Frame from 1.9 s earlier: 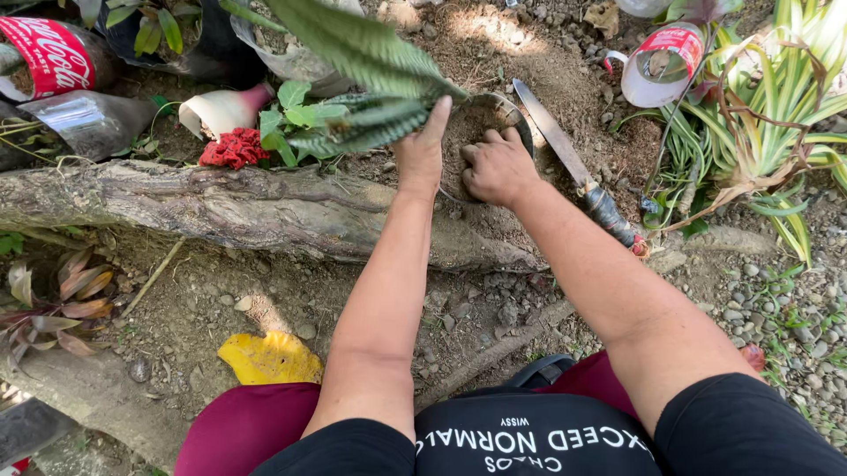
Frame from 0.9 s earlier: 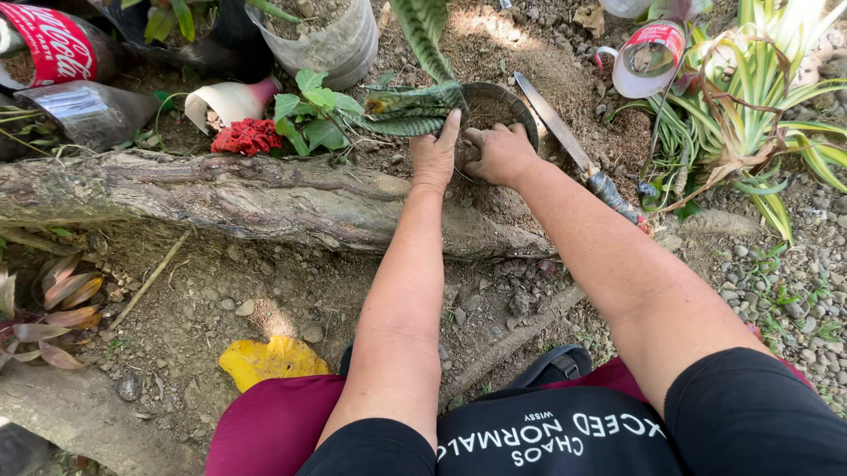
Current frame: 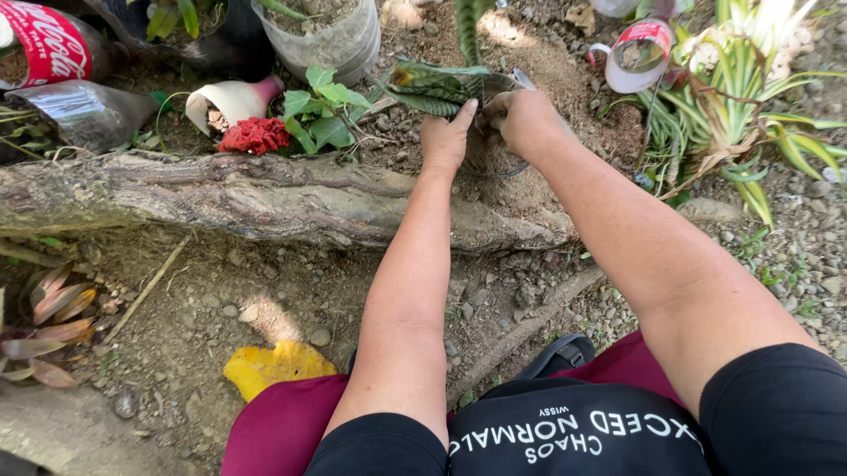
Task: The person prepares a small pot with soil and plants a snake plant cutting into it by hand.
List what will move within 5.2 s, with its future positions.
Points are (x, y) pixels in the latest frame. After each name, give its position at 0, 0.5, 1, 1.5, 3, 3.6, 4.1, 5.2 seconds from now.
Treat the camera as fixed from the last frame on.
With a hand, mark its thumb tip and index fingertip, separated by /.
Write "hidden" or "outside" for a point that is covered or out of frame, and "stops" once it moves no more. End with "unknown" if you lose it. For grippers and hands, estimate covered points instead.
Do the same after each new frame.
snake plant cutting: (447, 82) (451, 61) (437, 57) (428, 51) (435, 64) stops
left hand: (474, 101)/(462, 98) (485, 86)/(473, 86) (477, 81)/(466, 81) (467, 72)/(461, 78) (461, 103)/(456, 85) (495, 117)/(498, 113) (496, 134)/(495, 121) (496, 114)/(496, 106)
right hand: (497, 125)/(490, 116) (511, 147)/(497, 134) (477, 144)/(472, 130) (481, 138)/(471, 126) (505, 158)/(499, 148) (527, 137)/(523, 140) (512, 123)/(508, 118) (513, 104)/(501, 98)

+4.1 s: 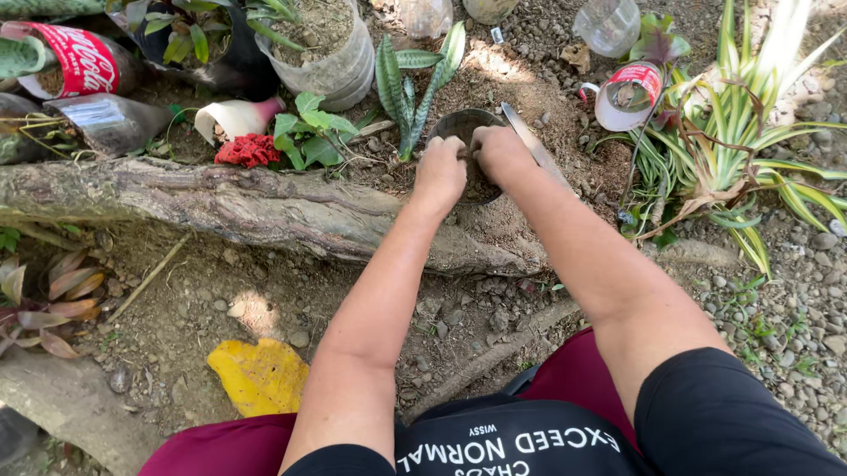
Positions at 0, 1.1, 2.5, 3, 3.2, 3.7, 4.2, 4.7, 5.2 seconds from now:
left hand: (461, 158)/(462, 146) (464, 140)/(467, 132) (457, 176)/(443, 136) (442, 130)/(448, 127) (444, 119)/(451, 116) (437, 147)/(446, 110) (451, 154)/(455, 151) (436, 155)/(444, 138) (425, 135)/(433, 126)
right hand: (482, 150)/(479, 145) (486, 132)/(475, 126) (470, 166)/(463, 131) (464, 131)/(455, 121) (464, 111)/(458, 102) (487, 104)/(483, 96) (472, 134)/(467, 135) (472, 142)/(466, 141) (477, 140)/(472, 132)

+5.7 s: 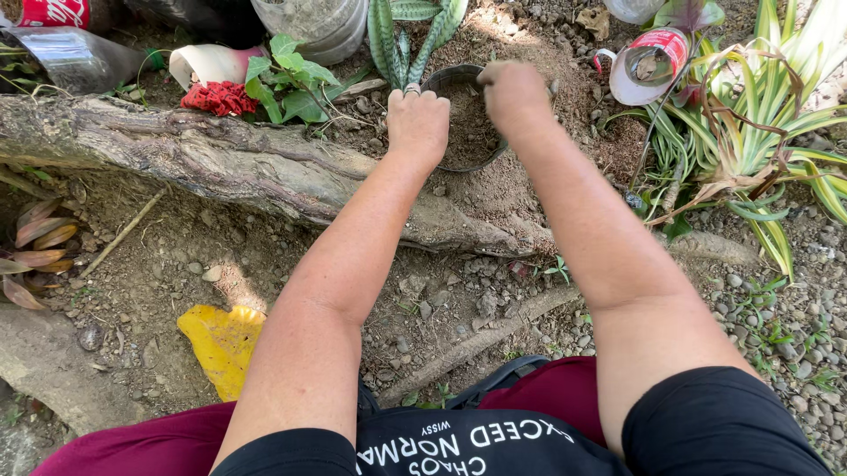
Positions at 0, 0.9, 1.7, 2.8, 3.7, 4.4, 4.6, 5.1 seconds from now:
left hand: (434, 116)/(438, 118) (442, 123)/(451, 121) (434, 124)/(442, 116) (454, 139)/(458, 107) (469, 160)/(450, 112) (450, 113)/(451, 104) (458, 104)/(466, 101) (471, 83)/(465, 103)
right hand: (489, 90)/(484, 85) (482, 123)/(479, 123) (526, 101)/(532, 95) (471, 145)/(472, 106) (489, 119)/(486, 102) (479, 120)/(471, 113) (498, 107)/(486, 101) (460, 175)/(463, 123)

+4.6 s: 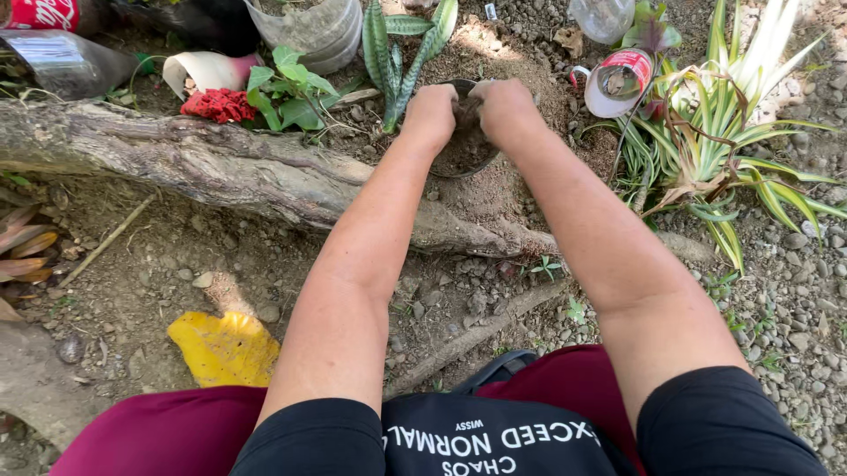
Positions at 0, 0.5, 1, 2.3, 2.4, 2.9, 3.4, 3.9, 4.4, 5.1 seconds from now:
left hand: (447, 108)/(454, 105) (459, 87)/(451, 108) (436, 96)/(439, 110) (422, 92)/(438, 109) (420, 93)/(441, 116) (424, 93)/(425, 119) (452, 133)/(461, 116) (463, 101)/(466, 105) (453, 149)/(458, 117) (461, 104)/(471, 100)
right hand: (485, 111)/(474, 105) (449, 177)/(452, 126) (474, 135)/(464, 125) (442, 145)/(442, 122) (443, 146)/(441, 131) (453, 119)/(470, 121) (463, 144)/(453, 120) (472, 95)/(480, 107) (464, 153)/(469, 121) (487, 110)/(482, 96)

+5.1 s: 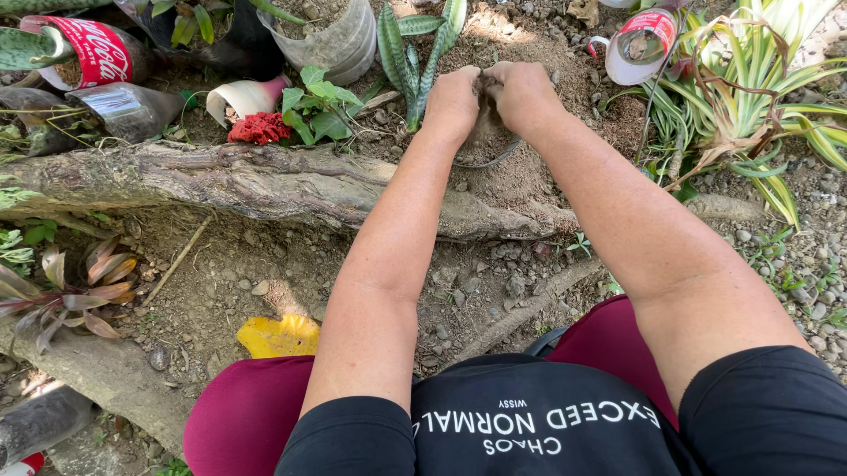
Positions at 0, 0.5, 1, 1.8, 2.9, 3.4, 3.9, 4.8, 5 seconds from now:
left hand: (465, 92)/(476, 86) (470, 141)/(462, 113) (466, 94)/(478, 73) (441, 74)/(446, 87) (453, 95)/(462, 82) (476, 134)/(470, 123) (464, 95)/(467, 98) (443, 99)/(452, 96) (443, 103)/(452, 101)
right hand: (493, 94)/(486, 81) (481, 141)/(475, 108) (486, 96)/(478, 86) (475, 146)/(466, 144) (476, 94)/(475, 87) (486, 127)/(482, 121) (491, 92)/(495, 93) (465, 143)/(463, 126) (466, 138)/(464, 128)

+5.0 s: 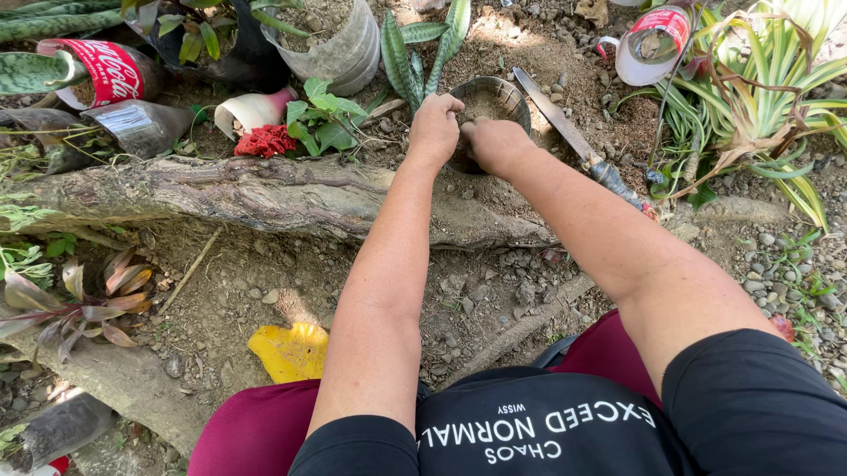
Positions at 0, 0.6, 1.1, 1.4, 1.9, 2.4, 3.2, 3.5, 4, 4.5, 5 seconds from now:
left hand: (449, 112)/(458, 109) (473, 154)/(456, 101) (465, 122)/(459, 112) (470, 123)/(462, 104) (475, 132)/(467, 110) (480, 142)/(450, 123) (474, 108)/(474, 100) (454, 126)/(456, 131) (456, 123)/(445, 136) (463, 109)/(459, 98) (461, 147)/(450, 134)
right hand: (474, 145)/(471, 135) (499, 122)/(494, 94) (485, 132)/(488, 109) (485, 135)/(483, 113) (493, 118)/(487, 102) (485, 153)/(491, 120) (495, 104)/(502, 97) (468, 124)/(474, 113) (465, 141)/(468, 123) (486, 113)/(481, 101) (502, 142)/(502, 126)

